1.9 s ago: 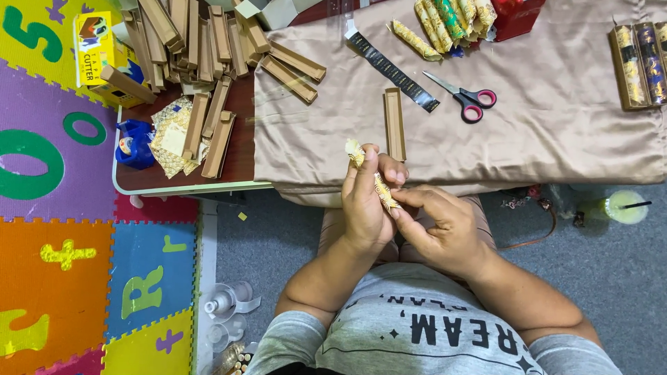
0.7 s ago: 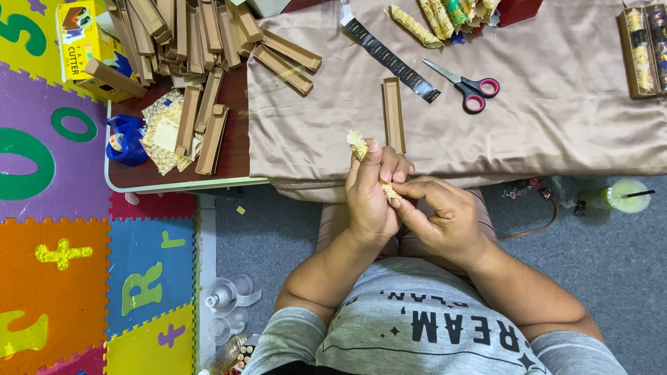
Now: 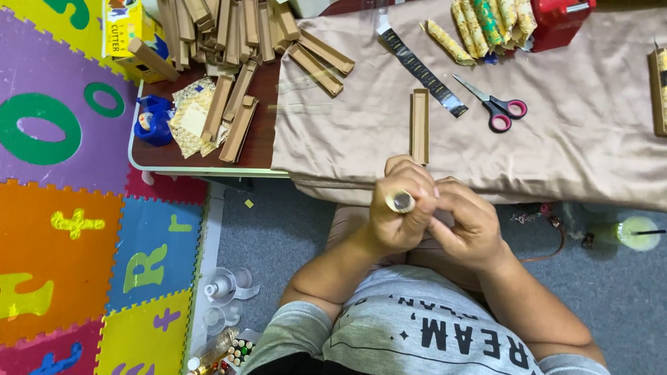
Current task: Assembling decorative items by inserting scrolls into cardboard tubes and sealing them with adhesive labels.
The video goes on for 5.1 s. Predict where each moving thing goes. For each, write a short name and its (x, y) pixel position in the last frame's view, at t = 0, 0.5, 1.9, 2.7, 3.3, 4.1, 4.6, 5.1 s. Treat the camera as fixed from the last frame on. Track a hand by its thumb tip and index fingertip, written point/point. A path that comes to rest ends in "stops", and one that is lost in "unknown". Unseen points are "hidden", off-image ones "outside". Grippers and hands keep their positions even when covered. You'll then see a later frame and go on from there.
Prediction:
yellow patterned paper scroll: (406, 200) (439, 256) (401, 195) (406, 180) (483, 112) (467, 97) (481, 98) (459, 110)
narrow brown cardboard tray: (419, 126) (419, 126) (419, 126) (419, 126) (427, 126) (431, 127) (439, 127) (439, 124)
left hand: (437, 198)/(425, 195) (466, 256)/(458, 246) (417, 190)/(415, 185) (408, 179)/(429, 164) (424, 153)/(411, 137) (410, 105)/(430, 92) (410, 114)/(414, 102) (411, 121)/(413, 105)
right hand: (427, 214)/(424, 207) (449, 249)/(427, 227) (421, 218)/(424, 218) (415, 214)/(415, 196) (468, 132)/(476, 119) (455, 122)/(467, 106) (474, 117)/(480, 105) (464, 127)/(471, 107)

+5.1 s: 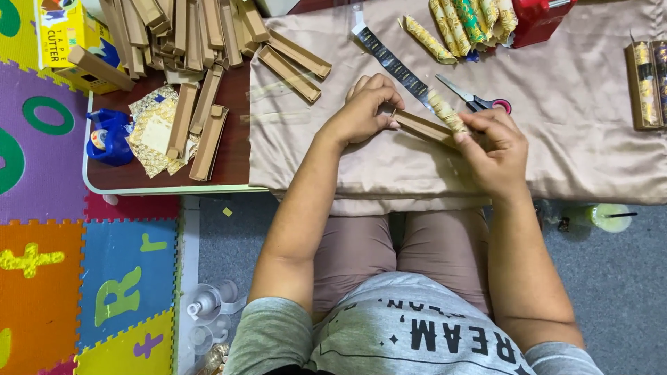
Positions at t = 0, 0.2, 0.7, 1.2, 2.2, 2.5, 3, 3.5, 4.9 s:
yellow patterned paper scroll: (450, 118) (432, 126) (431, 127) (430, 125) (434, 131) stops
right hand: (456, 135)/(462, 115) (444, 140)/(445, 122) (446, 139)/(443, 125) (447, 138)/(445, 124) (455, 150)/(453, 126) (450, 155)/(452, 126) (442, 157)/(450, 133) (442, 154)/(451, 133) (465, 147)/(478, 134)

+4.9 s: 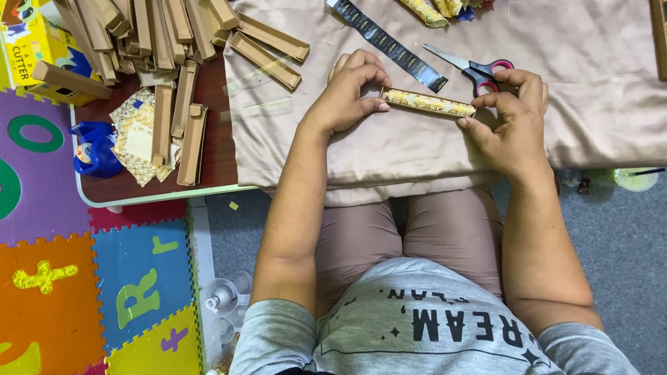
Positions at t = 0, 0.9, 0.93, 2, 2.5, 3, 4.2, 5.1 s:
right hand: (461, 120)/(476, 104) (457, 120)/(461, 97) (457, 120)/(458, 99) (458, 119)/(465, 94) (459, 115)/(466, 95) (459, 114)/(466, 97) (458, 111)/(464, 100) (456, 120)/(465, 92)

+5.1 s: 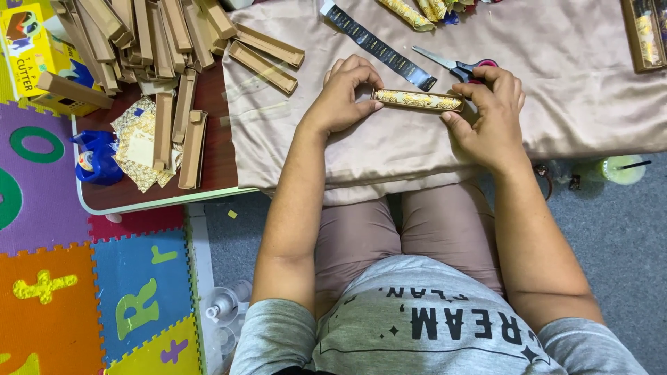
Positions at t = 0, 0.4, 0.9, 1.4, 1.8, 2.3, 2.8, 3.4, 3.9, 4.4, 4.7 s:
black and gold label strip: (378, 47) (378, 47) (378, 47) (378, 47) (378, 47) (378, 50) (355, 57) stops
scissors with black and pink handles: (459, 69) (459, 69) (459, 69) (459, 69) (459, 69) (463, 74) (464, 73) (469, 71) (479, 76) (485, 91) (489, 88)
left hand: (382, 108)/(382, 90) (380, 111)/(381, 90) (379, 96)/(380, 79) (377, 81)/(378, 77) (366, 71)/(370, 63) (378, 75)/(387, 62) (358, 69)/(361, 54) (362, 71)/(358, 58) (367, 71)/(357, 62) (365, 71)/(355, 62) (356, 67)/(353, 63)
right hand: (445, 116)/(452, 89) (445, 118)/(455, 95) (458, 110)/(462, 91) (477, 99)/(472, 93) (476, 99)/(474, 95) (472, 100)/(479, 90) (475, 98)/(481, 86) (483, 92)/(486, 79) (485, 94)/(497, 77) (481, 118)/(502, 105) (484, 111)/(503, 96)

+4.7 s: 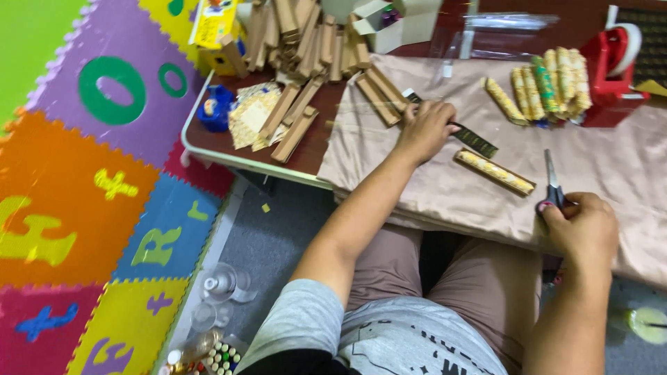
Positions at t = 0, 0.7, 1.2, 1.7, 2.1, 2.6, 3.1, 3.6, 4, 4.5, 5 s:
black and gold label strip: (450, 125) (451, 126) (451, 126) (449, 125) (449, 125) (464, 97) (495, 206) (525, 228) (510, 229) (440, 225) (415, 209)
scissors with black and pink handles: (553, 191) (554, 198) (555, 217) (552, 222) (551, 225) (623, 215) (634, 215) (656, 245) (655, 261) (592, 244) (488, 239)
left hand: (454, 127)/(453, 123) (456, 129)/(457, 122) (455, 127)/(454, 124) (453, 128)/(453, 120) (455, 127)/(454, 121) (463, 98)/(459, 99) (484, 207)/(476, 207) (500, 250)/(490, 251) (525, 258)/(525, 203) (500, 222)/(497, 229) (456, 202)/(452, 209)
right hand: (547, 205)/(566, 200) (549, 218)/(567, 211) (547, 238)/(568, 233) (546, 243)/(565, 239) (547, 250)/(563, 241) (580, 238)/(617, 211) (555, 224)/(605, 196) (574, 231)/(633, 221) (573, 240)/(633, 236) (524, 228)/(571, 217) (468, 276)/(475, 225)

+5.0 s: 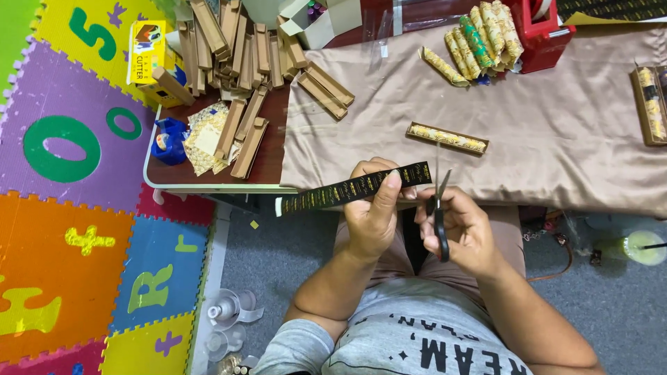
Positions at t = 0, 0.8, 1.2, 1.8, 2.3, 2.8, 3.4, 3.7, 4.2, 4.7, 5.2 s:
black and gold label strip: (354, 189) (359, 199) (360, 203) (364, 203) (364, 202) (368, 200) (368, 199) (367, 199) (366, 198) (365, 181) (361, 149)
scissors with black and pink handles: (438, 201) (427, 208) (431, 209) (434, 208) (434, 208) (434, 208) (432, 208) (432, 207) (430, 206) (424, 189) (406, 159)
left hand: (390, 172)/(389, 180) (408, 181)/(410, 190) (411, 189)/(411, 195) (413, 188)/(415, 196) (411, 188)/(413, 195) (413, 184)/(414, 190) (413, 185)/(414, 190) (413, 187)/(412, 191) (412, 186)/(411, 191) (409, 165)/(416, 168) (396, 140)/(395, 140)
right hand: (424, 242)/(424, 190) (421, 259)/(414, 212) (423, 265)/(415, 217) (424, 264)/(418, 217) (422, 263)/(417, 219) (423, 257)/(419, 220) (421, 252)/(420, 223) (420, 253)/(419, 221) (418, 250)/(417, 220) (415, 229)/(414, 205) (399, 185)/(400, 177)

